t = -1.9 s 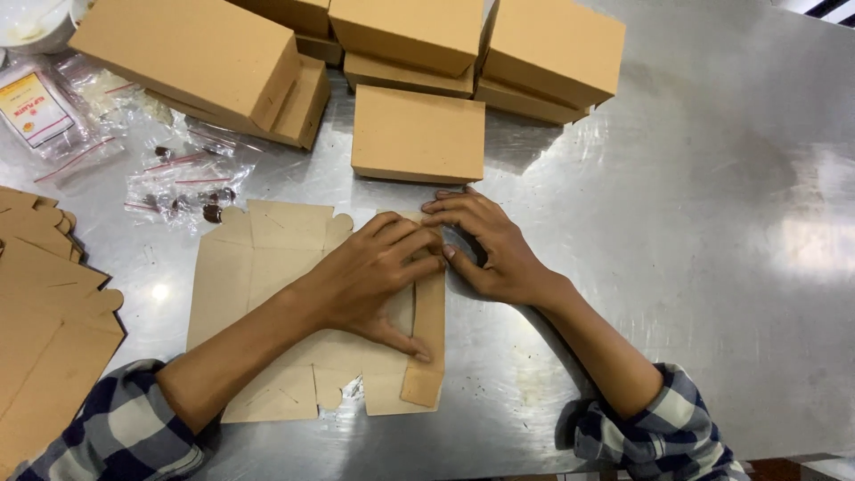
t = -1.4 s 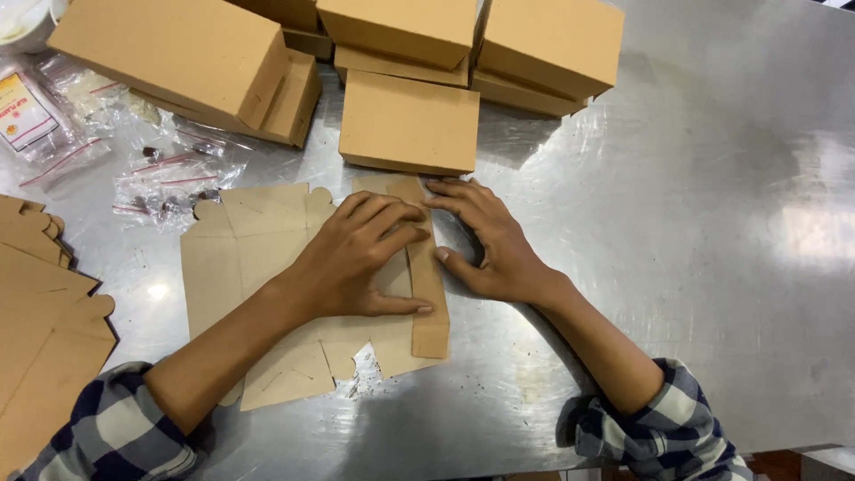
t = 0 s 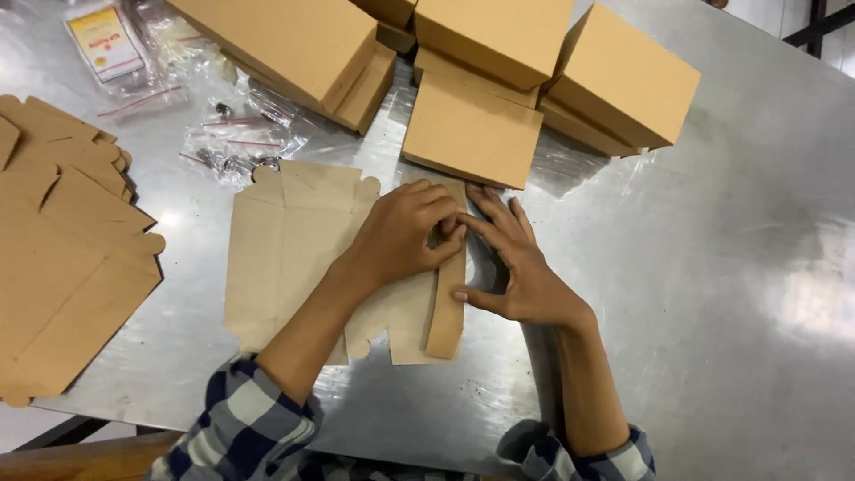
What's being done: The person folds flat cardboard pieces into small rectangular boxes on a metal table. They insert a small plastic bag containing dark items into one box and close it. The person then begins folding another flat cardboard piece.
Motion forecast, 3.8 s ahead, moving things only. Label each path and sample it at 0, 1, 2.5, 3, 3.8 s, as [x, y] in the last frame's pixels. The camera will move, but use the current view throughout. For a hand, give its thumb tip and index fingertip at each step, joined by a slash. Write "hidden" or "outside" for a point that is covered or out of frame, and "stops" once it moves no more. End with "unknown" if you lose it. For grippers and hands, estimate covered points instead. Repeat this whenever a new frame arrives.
left hand: [460, 229]/[442, 237] [461, 292]/[461, 209] [447, 267]/[457, 210] [446, 268]/[457, 212] [448, 275]/[458, 221]
right hand: [452, 300]/[451, 215] [447, 333]/[462, 206] [460, 266]/[472, 205] [469, 236]/[466, 207] [451, 292]/[458, 225]

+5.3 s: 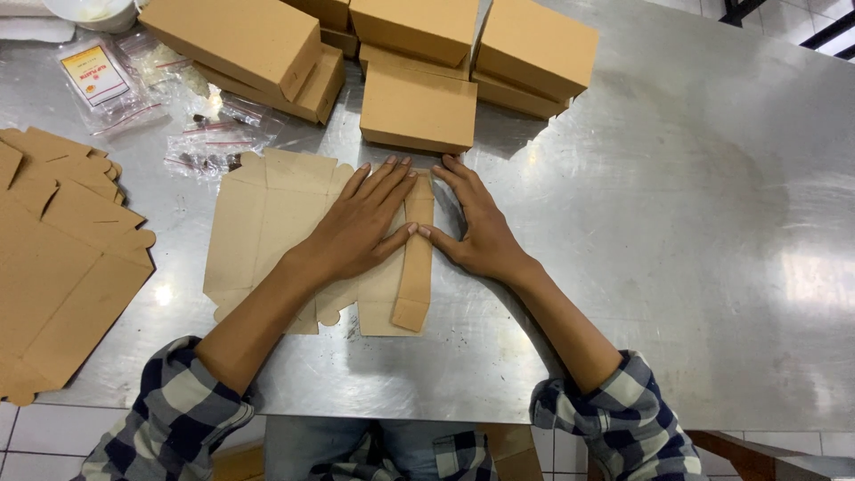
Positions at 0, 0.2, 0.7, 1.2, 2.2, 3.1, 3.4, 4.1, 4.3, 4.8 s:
right hand: [420, 229]/[431, 167] [428, 210]/[436, 169] [430, 211]/[431, 178] [423, 252]/[429, 181] [415, 300]/[426, 180] [426, 215]/[433, 185] [430, 202]/[436, 186] [418, 253]/[431, 182] [419, 278]/[428, 181] [417, 304]/[429, 176]

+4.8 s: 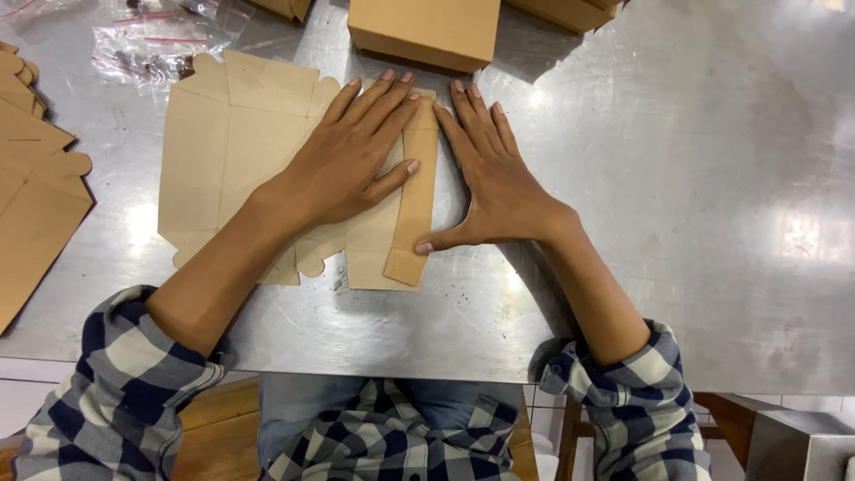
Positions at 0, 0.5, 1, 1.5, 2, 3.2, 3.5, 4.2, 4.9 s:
flat brown cardboard box blank: [298, 174] [300, 175] [297, 176] [297, 176] [301, 180] [301, 181] [300, 183] [339, 156] [408, 193]
left hand: [417, 163]/[420, 96] [419, 163]/[420, 100] [418, 162]/[419, 102] [419, 163]/[420, 103] [419, 162]/[419, 103] [399, 145]/[421, 91] [402, 147]/[431, 81] [429, 198]/[488, 172] [366, 78]/[418, 98]
right hand: [415, 254]/[435, 98] [416, 219]/[435, 102] [427, 140]/[441, 106] [430, 146]/[445, 109] [417, 202]/[439, 106] [426, 159]/[440, 105] [430, 155]/[444, 124] [498, 146]/[497, 105] [538, 209]/[570, 201]

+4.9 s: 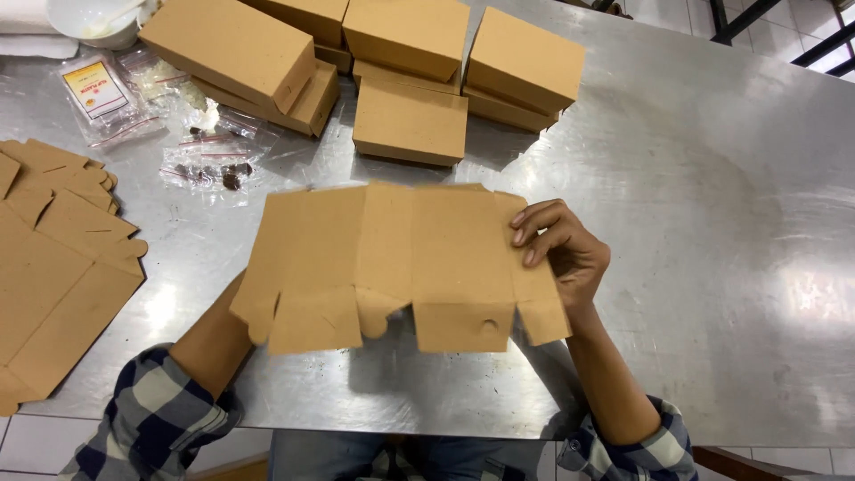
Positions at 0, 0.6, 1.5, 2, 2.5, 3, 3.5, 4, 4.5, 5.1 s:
flat brown cardboard box blank: [394, 265] [383, 279] [348, 276] stops
left hand: [360, 180]/[402, 191] [298, 131]/[321, 128] [428, 315]/[435, 220] [429, 338]/[449, 241] [427, 345]/[443, 244] [426, 345]/[442, 244] [427, 346]/[437, 239] stops
right hand: [499, 273]/[527, 265] [474, 272]/[480, 307] [433, 289]/[413, 261] [433, 308]/[470, 190] [430, 336]/[459, 204] [441, 280]/[477, 190] [447, 248]/[481, 193] [439, 289]/[473, 197] [435, 324]/[462, 203] [436, 337]/[456, 209]

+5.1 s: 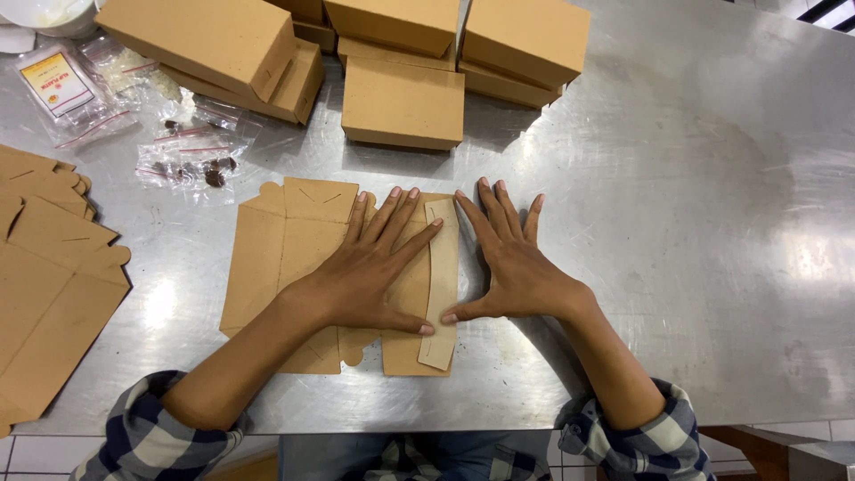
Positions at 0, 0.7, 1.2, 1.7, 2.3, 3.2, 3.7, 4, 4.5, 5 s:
right hand: [442, 330]/[457, 195] [450, 249]/[467, 187] [453, 228]/[469, 197] [457, 240]/[469, 199] [449, 292]/[457, 203] [444, 341]/[459, 202] [448, 304]/[457, 201] [450, 264]/[458, 202] [456, 227]/[468, 206] [451, 260]/[465, 205]

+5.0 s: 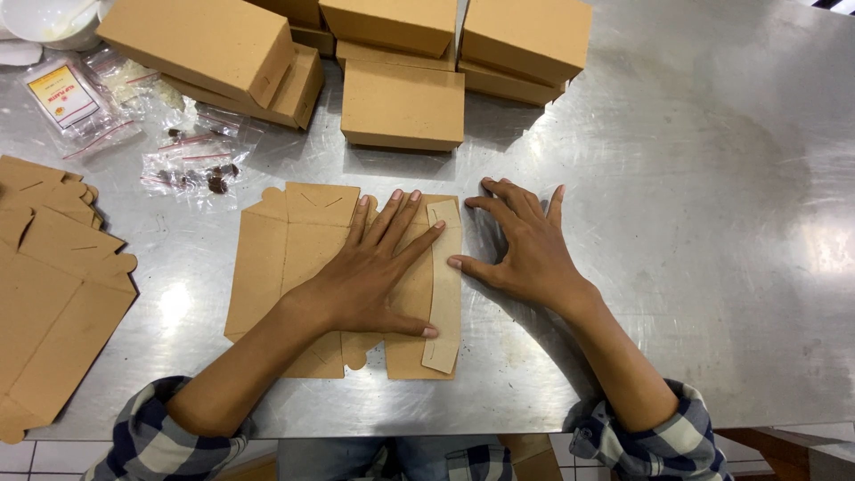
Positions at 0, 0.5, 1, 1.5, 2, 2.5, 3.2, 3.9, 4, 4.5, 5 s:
right hand: [454, 262]/[467, 205] [449, 299]/[463, 205] [445, 337]/[463, 203] [450, 306]/[464, 203] [454, 266]/[463, 207] [458, 240]/[468, 209] [458, 247]/[469, 210] [452, 289]/[460, 210] [449, 299]/[460, 211] [445, 336]/[462, 210] [445, 318]/[459, 210]

